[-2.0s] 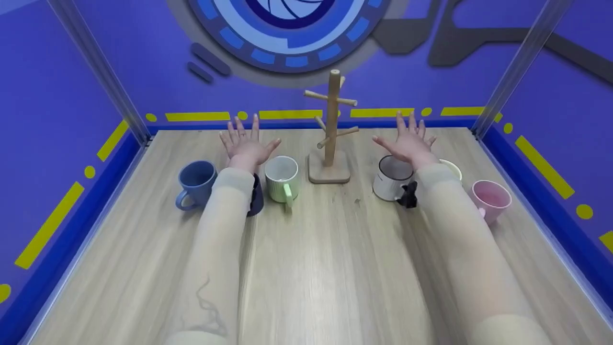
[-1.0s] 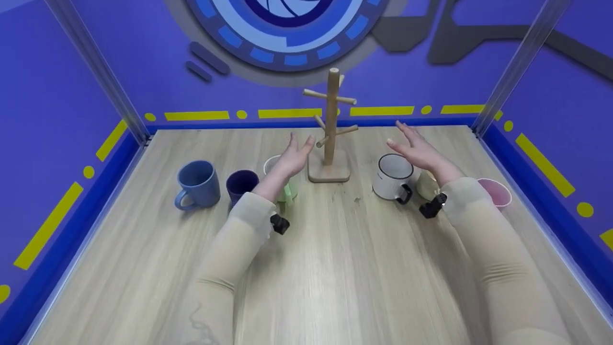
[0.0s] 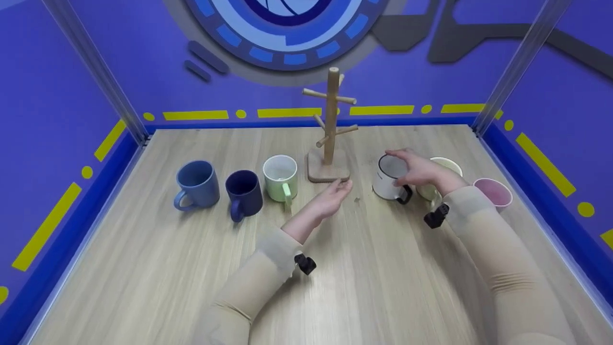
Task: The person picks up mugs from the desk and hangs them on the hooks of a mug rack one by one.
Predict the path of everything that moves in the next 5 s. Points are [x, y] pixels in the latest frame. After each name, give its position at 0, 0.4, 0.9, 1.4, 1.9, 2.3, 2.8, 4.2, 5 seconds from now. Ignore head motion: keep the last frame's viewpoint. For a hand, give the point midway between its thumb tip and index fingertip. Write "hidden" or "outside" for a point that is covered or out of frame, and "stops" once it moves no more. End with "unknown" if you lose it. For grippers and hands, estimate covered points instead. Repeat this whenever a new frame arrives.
white mug with black handle: [390, 178] [387, 181] [381, 183] [374, 190] [361, 195] [348, 191] [335, 175] [331, 162] [326, 162]
left hand: [349, 184] [367, 201] [373, 203] [370, 194] [360, 182] [348, 173] [329, 157] [327, 145] [325, 144]
right hand: [392, 172] [393, 174] [389, 178] [384, 186] [377, 195] [363, 190] [347, 175] [339, 159] [358, 132]

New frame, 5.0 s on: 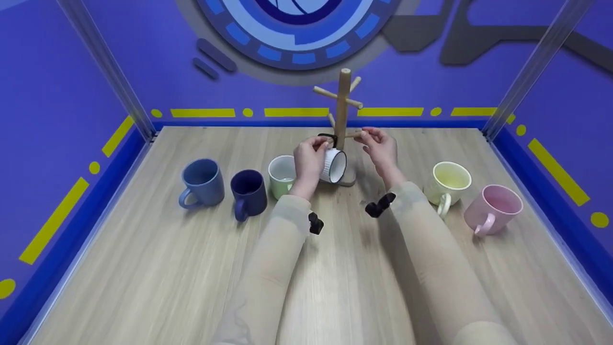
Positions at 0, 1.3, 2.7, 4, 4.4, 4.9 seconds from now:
white mug with black handle: [332, 164] [327, 157] [319, 154] stops
pale yellow mug: [446, 184] [446, 184] [446, 184] [412, 182] [386, 184] [369, 181]
left hand: [331, 145] [326, 131] [356, 156] [356, 157] [354, 183] [362, 187]
right hand: [365, 134] [351, 160] [434, 179] [418, 184] [394, 183] [378, 179]

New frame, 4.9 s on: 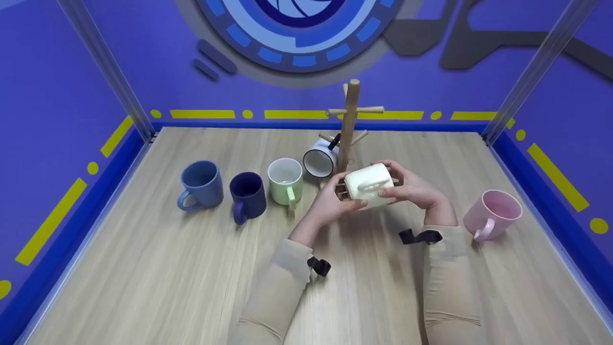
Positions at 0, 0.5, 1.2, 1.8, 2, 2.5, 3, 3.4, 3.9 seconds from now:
white mug with black handle: [321, 158] [321, 158] [321, 158] [321, 158] [321, 158] [321, 158] [321, 158] [321, 158] [326, 142]
pale yellow mug: [369, 185] [361, 184] [353, 184] [352, 183] [352, 183] [355, 184] [355, 183] [355, 183] [340, 182]
left hand: [362, 191] [351, 186] [343, 187] [340, 192] [337, 187] [356, 164] [360, 161] [359, 161] [343, 157]
right hand: [378, 182] [371, 184] [364, 180] [361, 180] [362, 181] [365, 177] [372, 142] [365, 135] [373, 144]

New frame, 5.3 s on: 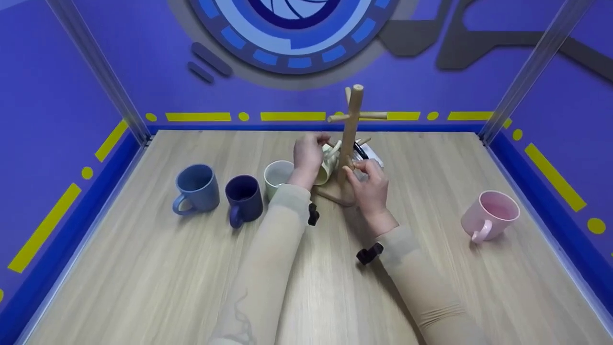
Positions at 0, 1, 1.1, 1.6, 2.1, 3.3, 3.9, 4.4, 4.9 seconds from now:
pink mug: [490, 216] [490, 216] [490, 216] [490, 216] [490, 216] [408, 215] [380, 201] [365, 191] [356, 186]
left hand: [329, 143] [356, 165] [356, 166] [356, 165] [356, 166] [356, 166] [365, 193] [356, 194] [344, 186]
right hand: [353, 171] [354, 173] [357, 176] [418, 205] [481, 217] [422, 211] [393, 191] [380, 183] [370, 184]

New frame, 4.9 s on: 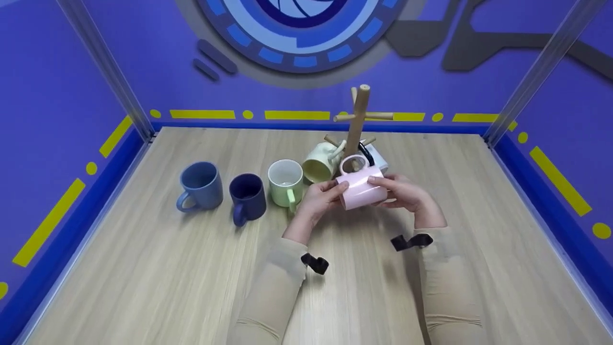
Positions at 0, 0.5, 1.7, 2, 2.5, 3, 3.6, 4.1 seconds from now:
light green ribbed mug: [285, 183] [285, 183] [286, 181] [293, 186] [305, 212] [318, 192] [331, 171] [333, 146]
left hand: [347, 186] [346, 193] [297, 204] [285, 205] [304, 200] [311, 168] [317, 167] [314, 157]
right hand: [374, 184] [366, 186] [381, 169] [357, 171] [317, 211] [330, 197] [350, 174] [351, 149]

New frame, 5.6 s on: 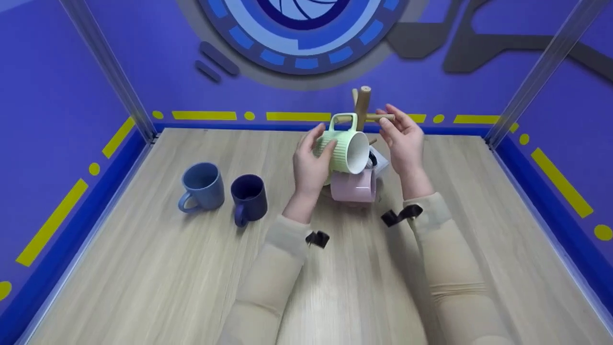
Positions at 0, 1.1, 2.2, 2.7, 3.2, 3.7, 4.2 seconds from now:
white mug with black handle: [379, 162] [366, 189] [359, 192] stops
pink mug: [353, 186] [333, 186] [325, 182] stops
light green ribbed mug: [343, 150] [332, 138] [327, 135] stops
dark navy mug: [249, 197] [249, 197] [249, 197] [249, 197] [249, 198] [255, 188] [266, 192]
wooden mug rack: [360, 127] [354, 148] stops
left hand: [332, 137] [336, 108] [301, 146] [243, 206] [245, 223] [246, 190] [262, 183]
right hand: [386, 117] [363, 134] [355, 135] stops

